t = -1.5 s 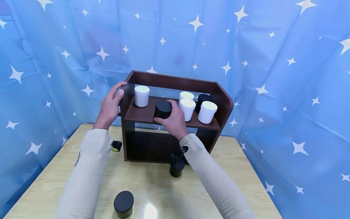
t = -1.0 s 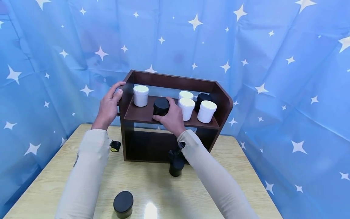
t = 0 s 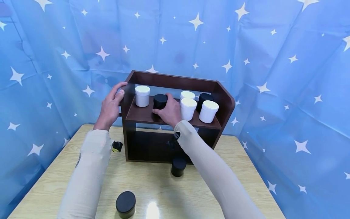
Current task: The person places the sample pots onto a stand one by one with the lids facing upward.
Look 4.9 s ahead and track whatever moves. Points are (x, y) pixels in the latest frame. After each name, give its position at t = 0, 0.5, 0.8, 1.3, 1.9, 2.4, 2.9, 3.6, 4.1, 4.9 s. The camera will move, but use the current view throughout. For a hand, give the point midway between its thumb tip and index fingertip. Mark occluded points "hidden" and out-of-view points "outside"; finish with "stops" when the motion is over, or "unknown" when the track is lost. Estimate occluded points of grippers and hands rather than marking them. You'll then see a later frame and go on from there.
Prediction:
black sample pot: (160, 102) (162, 100) (162, 98) stops
right hand: (163, 101) (166, 99) (167, 98) (168, 96) (168, 96) (168, 94) (168, 90) (162, 95) (160, 100) (152, 123)

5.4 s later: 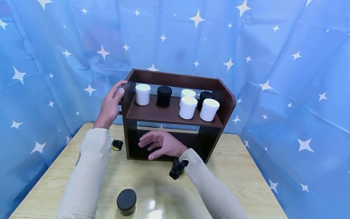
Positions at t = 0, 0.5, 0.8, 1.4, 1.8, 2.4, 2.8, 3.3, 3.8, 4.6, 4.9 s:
black sample pot: (126, 202) (126, 202) (126, 202) (126, 202) (126, 202) (126, 200) (125, 202) (125, 202) (126, 200) (131, 192) (134, 190)
right hand: (148, 148) (143, 169) (137, 179) (128, 191) (125, 199) (122, 203) (122, 203) (121, 204) (122, 202) (127, 194) (129, 192)

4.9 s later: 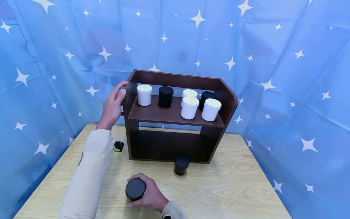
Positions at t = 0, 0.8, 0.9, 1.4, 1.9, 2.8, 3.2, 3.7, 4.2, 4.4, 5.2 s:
black sample pot: (136, 190) (143, 174) (144, 172) (148, 166) (151, 158) (152, 148) (153, 144) (153, 139) (152, 134) (152, 130) (152, 117)
right hand: (131, 192) (138, 177) (139, 174) (143, 168) (146, 160) (148, 150) (149, 145) (149, 140) (149, 134) (149, 130) (150, 116)

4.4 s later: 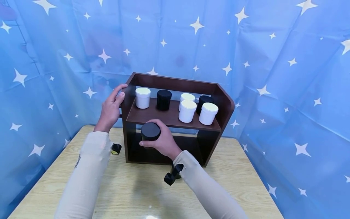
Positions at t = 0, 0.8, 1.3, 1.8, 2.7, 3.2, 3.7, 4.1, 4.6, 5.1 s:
black sample pot: (150, 133) (150, 119) (150, 115) (147, 110) (143, 105) stops
right hand: (147, 133) (149, 118) (149, 112) (149, 106) (147, 103) (145, 104) (148, 105) (152, 109) (160, 117) (167, 136)

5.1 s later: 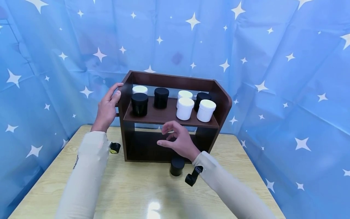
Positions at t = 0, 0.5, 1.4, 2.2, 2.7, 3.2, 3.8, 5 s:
right hand: (165, 134) (172, 145) (179, 156) (177, 161) (177, 163) (177, 165) (178, 165) (179, 161)

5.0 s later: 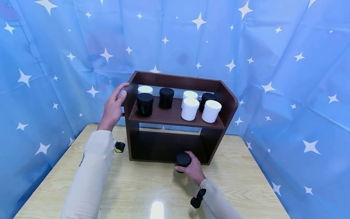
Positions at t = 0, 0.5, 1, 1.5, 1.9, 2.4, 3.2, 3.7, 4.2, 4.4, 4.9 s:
black sample pot: (183, 162) (180, 161) (179, 161) (177, 159) (175, 155) (174, 151) (174, 142) (174, 137) (170, 131) (169, 129) (168, 125)
right hand: (183, 161) (179, 161) (177, 160) (175, 158) (173, 154) (173, 150) (173, 140) (173, 135) (169, 129) (169, 128) (167, 124)

